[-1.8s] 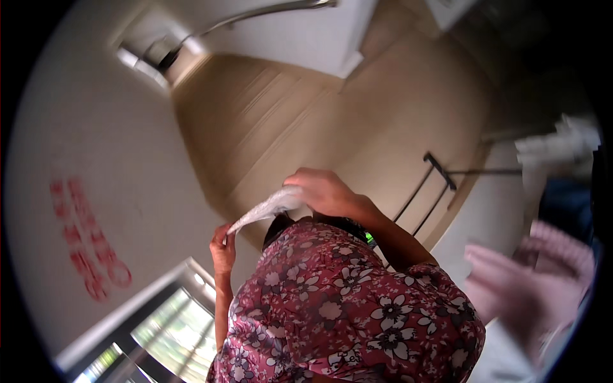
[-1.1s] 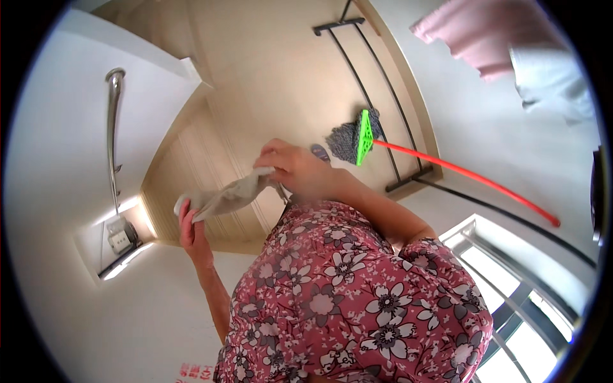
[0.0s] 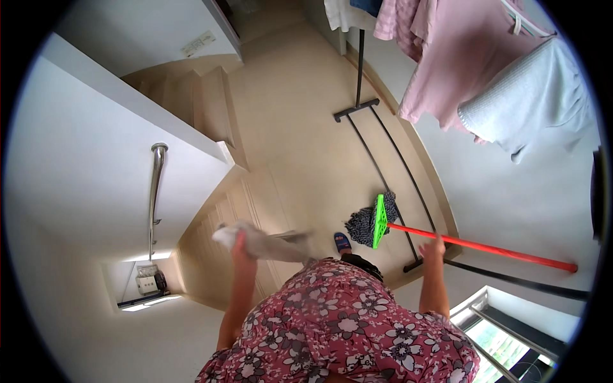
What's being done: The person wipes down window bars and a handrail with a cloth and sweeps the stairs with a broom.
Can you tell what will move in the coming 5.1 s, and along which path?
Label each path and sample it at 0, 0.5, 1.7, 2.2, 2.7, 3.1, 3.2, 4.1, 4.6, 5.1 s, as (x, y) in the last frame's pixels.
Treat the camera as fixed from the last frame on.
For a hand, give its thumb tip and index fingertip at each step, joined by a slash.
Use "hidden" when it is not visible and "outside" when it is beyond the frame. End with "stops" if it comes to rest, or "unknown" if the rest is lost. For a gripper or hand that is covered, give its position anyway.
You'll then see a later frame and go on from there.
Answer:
light gray cloth: (263, 245) (308, 259) (338, 253) (311, 253) (303, 251) (284, 230) (296, 212) (498, 256) (257, 222) (187, 197)
red-handled broom with green head: (446, 238) (481, 240) (485, 214) (483, 216) (486, 222) (461, 190) (425, 179) (440, 236) (332, 235) (243, 187)
left hand: (247, 228)/(249, 220) (270, 249)/(280, 242) (313, 239)/(315, 235) (282, 242)/(286, 236) (277, 241)/(279, 234) (251, 223)/(248, 209) (253, 210)/(253, 188) (511, 229)/(489, 210) (263, 223)/(260, 214) (172, 203)/(174, 199)
right hand: (441, 233)/(439, 233) (519, 237)/(516, 241) (520, 215)/(521, 225) (534, 213)/(532, 217) (530, 219)/(528, 222) (442, 199)/(443, 198) (417, 200)/(419, 198) (429, 249)/(429, 243) (363, 233)/(366, 237) (287, 182)/(285, 186)

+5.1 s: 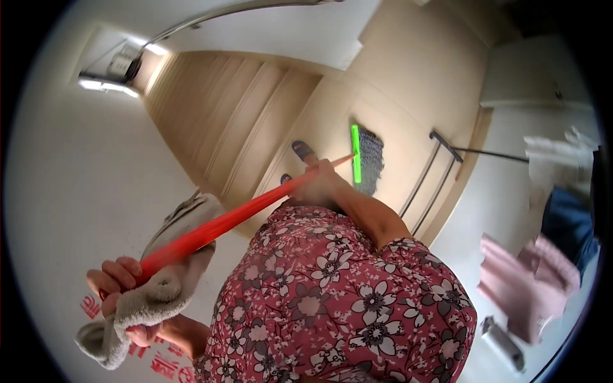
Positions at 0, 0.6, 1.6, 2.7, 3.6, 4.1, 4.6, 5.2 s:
light gray cloth: (163, 287) (217, 267) (424, 189) (383, 188) (467, 176) (439, 192) (461, 164) (368, 161)
red-handled broom with green head: (273, 195) (285, 163) (384, 155) (399, 136) (417, 114) (425, 109) (414, 109) (403, 146)
left hand: (135, 335)/(128, 303) (155, 327)/(146, 297) (432, 205)/(425, 209) (389, 219)/(352, 187) (483, 189)/(489, 199) (483, 270)/(481, 276) (472, 182)/(472, 181) (333, 144)/(317, 133)
right hand: (312, 162)/(308, 168) (297, 139)/(298, 136) (362, 142)/(364, 142) (394, 123)/(395, 126) (387, 98)/(390, 103) (390, 93)/(395, 98) (390, 88)/(393, 92) (395, 141)/(397, 142)

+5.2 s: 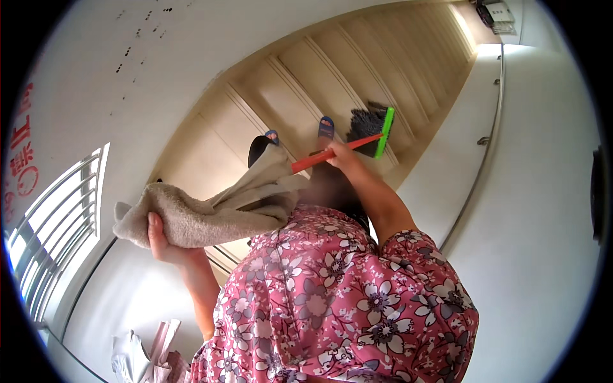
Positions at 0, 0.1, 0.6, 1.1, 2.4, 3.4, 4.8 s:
light gray cloth: (209, 215) (202, 220) (179, 309) (213, 342) (207, 316) (175, 313) (193, 290)
red-handled broom with green head: (306, 163) (305, 165) (288, 195) (270, 160) (274, 175) (279, 182) (282, 167)
left hand: (146, 217)/(146, 196) (140, 224)/(139, 201) (139, 380)/(117, 354) outside outside (136, 349)/(140, 334) (137, 329)/(122, 310)
right hand: (325, 141)/(328, 142) (330, 145)/(332, 144) (328, 138)/(330, 143) (296, 107)/(297, 112) (308, 107)/(314, 114) (328, 122)/(335, 129) (309, 123)/(312, 123)

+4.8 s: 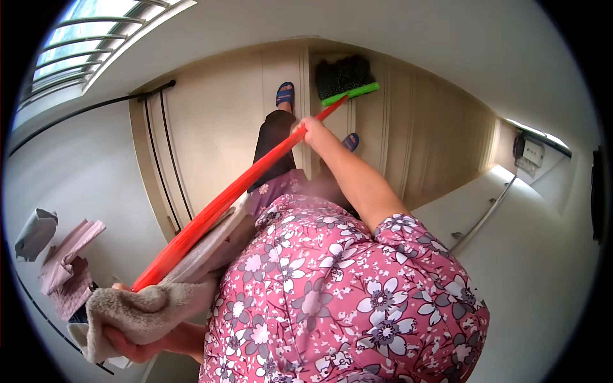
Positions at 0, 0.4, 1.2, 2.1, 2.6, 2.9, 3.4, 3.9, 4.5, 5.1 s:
light gray cloth: (172, 295) (156, 274) (152, 284) (202, 205) (158, 265) (182, 328) (88, 321) (207, 240) (173, 263) (154, 304)
red-handled broom with green head: (263, 165) (264, 171) (262, 157) (296, 139) (277, 133) (272, 167) (219, 169) (326, 135) (312, 173) (313, 179)
left hand: (117, 332)/(104, 313) (92, 299)/(81, 272) (86, 305)/(78, 300) (146, 206)/(156, 189) (84, 313)/(69, 289) unknown
right hand: (298, 121)/(300, 120) (308, 131)/(310, 132) (306, 110)/(309, 111) (323, 114)/(326, 113) (306, 101)/(303, 106) (316, 113)/(314, 117) (242, 139)/(239, 143) (361, 91)/(363, 95) (346, 141)/(343, 144) (348, 140)/(346, 140)

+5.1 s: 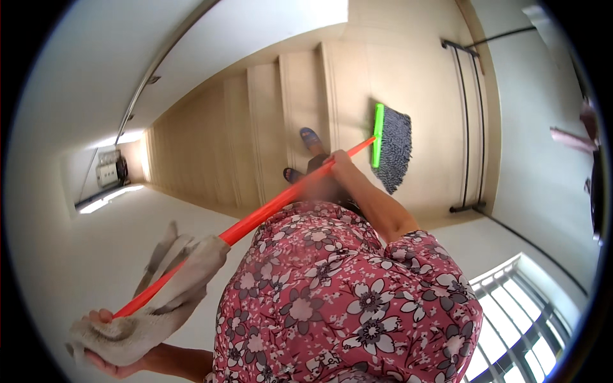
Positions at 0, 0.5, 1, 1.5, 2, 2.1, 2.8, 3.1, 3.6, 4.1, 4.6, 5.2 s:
light gray cloth: (158, 308) (181, 315) (162, 310) (163, 282) (148, 311) (141, 313) (162, 329) (160, 321) (216, 259) (186, 268) (215, 246) (186, 293)
red-handled broom with green head: (289, 194) (257, 164) (272, 165) (266, 179) (239, 196) (239, 200) (256, 186) (252, 166) (295, 172) (266, 171) (282, 175) (246, 178)
right hand: (330, 155)/(328, 154) (287, 121)/(285, 120) (311, 113)/(312, 113) (313, 137)/(312, 135) (296, 143)/(297, 142) (295, 148)/(297, 147) (293, 138)/(294, 137) (291, 119)/(291, 120) (328, 135)/(329, 135) (292, 146)/(294, 146) (313, 140)/(313, 142) (277, 136)/(277, 139)

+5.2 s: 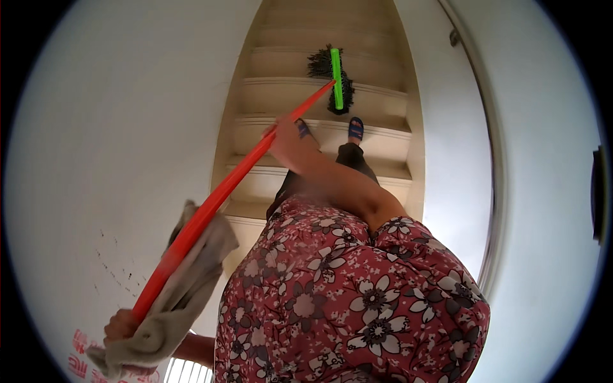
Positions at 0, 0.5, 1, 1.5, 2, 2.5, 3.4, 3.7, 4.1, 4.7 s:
light gray cloth: (182, 299) (197, 311) (262, 258) (241, 288) (209, 226) (193, 231) (200, 228) (207, 230) (193, 262) (257, 242)
red-handled broom with green head: (241, 169) (227, 176) (254, 156) (246, 144) (255, 153) (285, 137) (292, 161) (295, 150) (273, 153) (264, 132)
right hand: (277, 118)/(277, 122) (243, 123)/(247, 128) (270, 116)/(275, 115) (256, 103)/(259, 104) (283, 120)/(287, 117) (303, 128)/(301, 120) (306, 139)/(307, 139) (316, 124)/(317, 123) (298, 119)/(300, 119) (279, 85)/(282, 87)

